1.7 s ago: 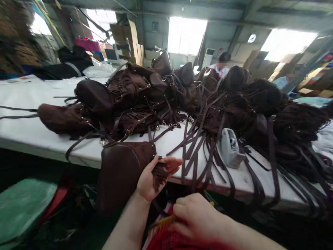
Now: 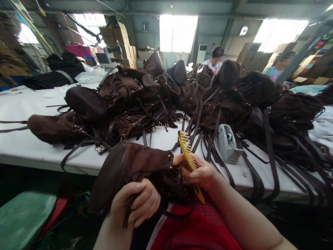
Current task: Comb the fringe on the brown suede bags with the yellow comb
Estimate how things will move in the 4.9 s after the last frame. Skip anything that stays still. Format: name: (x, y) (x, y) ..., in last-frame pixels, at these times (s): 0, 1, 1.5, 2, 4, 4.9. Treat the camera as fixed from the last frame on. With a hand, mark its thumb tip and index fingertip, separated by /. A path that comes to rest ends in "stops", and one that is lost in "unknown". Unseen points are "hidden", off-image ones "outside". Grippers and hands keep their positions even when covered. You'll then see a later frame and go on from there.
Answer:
yellow wide-tooth comb: (190, 161) (161, 205) (175, 180) (173, 182) (163, 231) (175, 184)
left hand: (147, 184)/(133, 208) (164, 169)/(167, 173) unknown
right hand: (191, 177)/(174, 164) (168, 226)/(164, 209) (175, 195)/(170, 185) (171, 201)/(166, 186) (165, 236)/(176, 225) (174, 190)/(180, 188)

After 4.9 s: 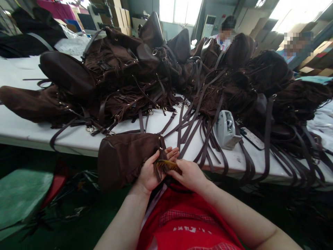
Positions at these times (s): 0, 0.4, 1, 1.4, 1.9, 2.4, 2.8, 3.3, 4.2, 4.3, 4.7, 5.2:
yellow wide-tooth comb: (172, 167) (170, 182) (171, 160) (167, 199) (193, 156) (212, 156) (191, 152) (174, 151) (171, 154) (172, 154) (179, 151) (182, 162)
brown suede fringed bag: (132, 158) (132, 162) (131, 161) (131, 159) (122, 162) (159, 142) (152, 146) (146, 147) (143, 150) (143, 150) (146, 146) (147, 146)
left hand: (162, 152)/(171, 148) (163, 151)/(164, 162) (165, 152)/(174, 151) (162, 152)/(166, 155) (141, 140)/(136, 154) (140, 107)/(158, 110) (131, 151)/(131, 146) (144, 163)/(146, 155) (144, 181)/(142, 187) (145, 184)/(145, 185) (158, 171)/(159, 174) (167, 142)/(185, 156)
right hand: (170, 172)/(176, 170) (167, 193)/(175, 190) (174, 165)/(176, 164) (173, 200)/(180, 196) (184, 166)/(190, 153) (202, 154)/(204, 153) (182, 148)/(176, 150) (165, 153)/(159, 154) (162, 155)/(157, 160) (163, 156)/(159, 160) (171, 153)/(167, 153) (168, 166)/(164, 166)

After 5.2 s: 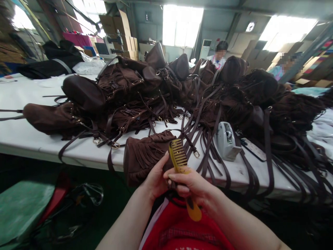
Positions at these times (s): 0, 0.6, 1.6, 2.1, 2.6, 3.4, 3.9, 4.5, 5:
yellow wide-tooth comb: (183, 172) (195, 167) (181, 193) (185, 196) (200, 165) (179, 204) (181, 201) (198, 166) (185, 201)
brown suede fringed bag: (150, 156) (157, 155) (153, 156) (151, 159) (148, 162) (153, 163) (155, 163) stops
left hand: (168, 153)/(186, 166) (177, 156)/(178, 162) (176, 153)/(179, 162) unknown
right hand: (169, 176)/(165, 176) (197, 171)/(191, 174) (177, 201)/(189, 198) (184, 203)/(196, 203) (197, 174)/(198, 177) (177, 214)/(189, 209) (182, 216)/(189, 218) (196, 170)/(201, 174) (186, 210)/(196, 205)

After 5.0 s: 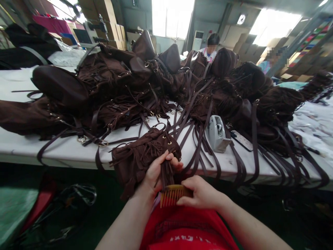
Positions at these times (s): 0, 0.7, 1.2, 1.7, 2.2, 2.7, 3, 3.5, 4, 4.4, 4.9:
yellow wide-tooth comb: (177, 193) (194, 168) (179, 159) (173, 157) (172, 151) (160, 146) (159, 147) (165, 167) (178, 158) (165, 158) (168, 180)
brown suede fringed bag: (146, 156) (156, 137) (153, 138) (155, 137) (150, 137) (149, 138) (149, 139) (156, 141) (157, 141) (154, 142) (154, 142)
left hand: (169, 151)/(169, 160) (183, 137)/(183, 148) (169, 172)/(170, 170) (141, 156)/(135, 146) (141, 156)/(135, 147) (143, 156)/(144, 149) (146, 162)/(150, 157) (160, 144)/(169, 151) (162, 148)/(162, 153) (159, 148)/(165, 147) (159, 147)/(160, 150)
right hand: (177, 202)/(188, 196) (186, 187)/(184, 164) (169, 155)/(164, 156) (164, 153)/(158, 152) (163, 144)/(158, 144) (149, 146)/(142, 146) (149, 147)/(141, 151) (155, 162)/(147, 168) (177, 165)/(174, 169) (166, 161)/(173, 161) (167, 185)/(177, 182)

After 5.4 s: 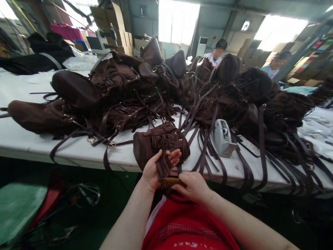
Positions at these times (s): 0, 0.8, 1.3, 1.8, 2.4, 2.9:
yellow wide-tooth comb: (172, 183) (173, 162) (174, 195) (176, 166) (177, 185) (177, 174)
left hand: (164, 151)/(169, 154) (171, 155)/(178, 154) (168, 152)/(169, 158) (168, 153)/(170, 158) (167, 153)/(169, 160) (165, 153)/(177, 155)
right hand: (172, 187)/(180, 185) (174, 165)/(180, 166) (177, 198)/(187, 194) (180, 168)/(187, 169) (180, 192)/(189, 187) (178, 178)/(185, 178)

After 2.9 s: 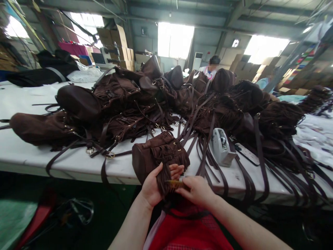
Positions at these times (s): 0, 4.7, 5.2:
yellow wide-tooth comb: (177, 185) (188, 171) (186, 170)
brown suede fringed bag: (159, 157) (207, 96) (207, 96)
right hand: (178, 189)/(185, 189) (196, 173)/(191, 174) unknown

